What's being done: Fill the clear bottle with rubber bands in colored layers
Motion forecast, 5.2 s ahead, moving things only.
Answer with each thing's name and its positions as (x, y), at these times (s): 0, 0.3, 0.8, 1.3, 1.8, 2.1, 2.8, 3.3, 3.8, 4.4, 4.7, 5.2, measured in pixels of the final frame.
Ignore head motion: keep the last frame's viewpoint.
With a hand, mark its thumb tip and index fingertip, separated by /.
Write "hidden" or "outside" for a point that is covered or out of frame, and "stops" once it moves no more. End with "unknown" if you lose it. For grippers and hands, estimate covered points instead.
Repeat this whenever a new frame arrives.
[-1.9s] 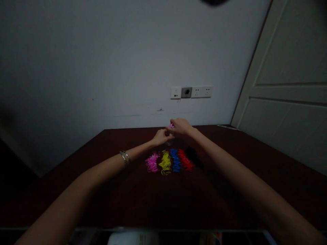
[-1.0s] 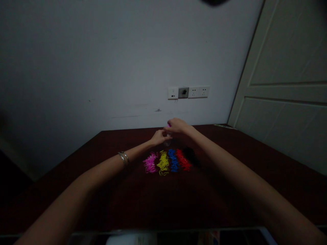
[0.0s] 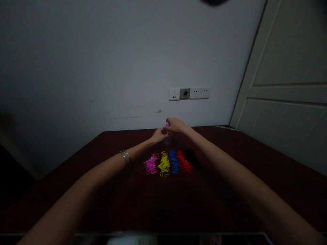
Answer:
pink bottle cap: (167, 125) (167, 124) (168, 125) (169, 126) (170, 127) (169, 126) (170, 129) (170, 129) (170, 129) (177, 122) (193, 137) (187, 143)
right hand: (165, 128)/(167, 125) (166, 127)/(164, 122) (166, 127)/(171, 125) (168, 129)/(163, 124) (166, 131)/(171, 130) (168, 132)/(167, 129) (165, 130)/(171, 128) (173, 132)/(166, 124) (164, 133)/(172, 131) (177, 125)/(174, 121) (193, 140)/(191, 138) (187, 147)/(185, 144)

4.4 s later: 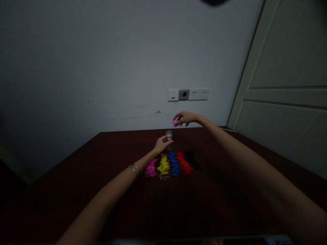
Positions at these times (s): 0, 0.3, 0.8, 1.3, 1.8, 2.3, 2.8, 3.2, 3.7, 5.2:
clear bottle: (169, 140) (170, 140) (170, 140) (170, 139) (160, 139) stops
pink bottle cap: (176, 123) (192, 138) (185, 144) stops
left hand: (173, 142)/(171, 138) (173, 142)/(171, 138) (173, 142)/(171, 138) (173, 143)/(171, 138) (164, 142)/(162, 137) (163, 145)/(162, 138) (163, 145)/(162, 138) (162, 147)/(161, 139) (159, 148)/(159, 138) (147, 140)/(148, 139)
right hand: (176, 126)/(173, 122) (192, 141)/(190, 139) (186, 148)/(183, 145) (194, 137)/(194, 140) (197, 139)/(197, 144) (196, 140)/(197, 144) (197, 142)/(196, 143) (198, 142)/(196, 144) (197, 143)/(196, 144) (159, 157)/(155, 156)

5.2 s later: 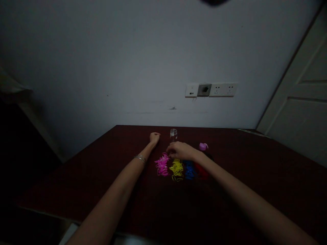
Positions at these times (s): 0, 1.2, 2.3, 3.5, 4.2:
pinch of pink rubber bands: hidden (165, 140) (174, 127) (174, 147) (174, 147)
left hand: (159, 136)/(161, 135) (159, 136)/(161, 136) (159, 136)/(162, 136) (168, 157)/(170, 153) (167, 156)/(169, 156)
right hand: (171, 156)/(167, 154) (169, 140)/(165, 140) (177, 129)/(174, 129) (215, 145)/(213, 145) (229, 146)/(228, 144)

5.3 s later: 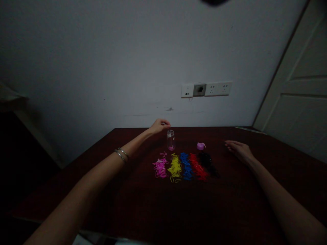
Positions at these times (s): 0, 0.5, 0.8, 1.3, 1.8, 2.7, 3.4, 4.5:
pinch of pink rubber bands: hidden hidden hidden hidden hidden (157, 161) (170, 127) hidden
left hand: (170, 127)/(169, 127) (172, 131)/(172, 130) (162, 125)/(162, 128) (155, 136)/(156, 140) stops
right hand: (227, 144)/(226, 142) (226, 144)/(226, 142) (226, 144)/(225, 142) (180, 153)/(177, 152) (161, 170)/(161, 165) (161, 161)/(156, 162) (169, 127)/(169, 126) (171, 129)/(170, 129)

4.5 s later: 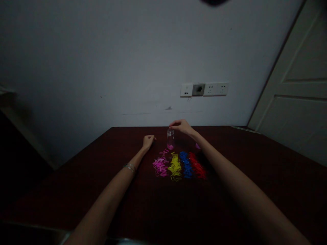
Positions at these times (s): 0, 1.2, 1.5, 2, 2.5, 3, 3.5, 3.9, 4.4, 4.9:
pinch of pink rubber bands: hidden hidden hidden (160, 157) (159, 142) (167, 127) (170, 128) (171, 130) hidden hidden
left hand: (154, 137)/(156, 140) (164, 156)/(168, 154) (163, 162)/(167, 156) (158, 159)/(163, 158) (159, 142)/(161, 143) (166, 127)/(167, 128) (170, 128)/(171, 128) stops
right hand: (170, 128)/(170, 128) (226, 146)/(224, 145) stops

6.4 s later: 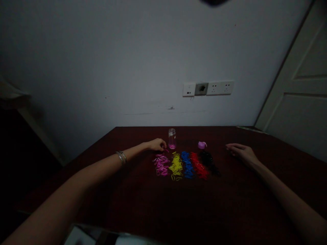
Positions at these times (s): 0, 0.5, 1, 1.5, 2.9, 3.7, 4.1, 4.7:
pinch of pink rubber bands: (165, 150) (163, 147) (164, 124) (172, 127) hidden hidden hidden hidden
pinch of pink rubber bands: hidden hidden hidden hidden hidden (158, 158) (156, 152) (171, 125)
left hand: (162, 151)/(166, 150) (161, 148)/(163, 148) (164, 123)/(164, 125) (171, 127)/(172, 128) (156, 133)/(157, 135) (155, 138)/(157, 139) stops
right hand: (228, 147)/(227, 147) (179, 161)/(174, 159) (163, 166)/(163, 167) (163, 167)/(163, 168) (162, 164)/(162, 159) (163, 162)/(159, 162) (161, 153)/(157, 154) (173, 126)/(171, 125)

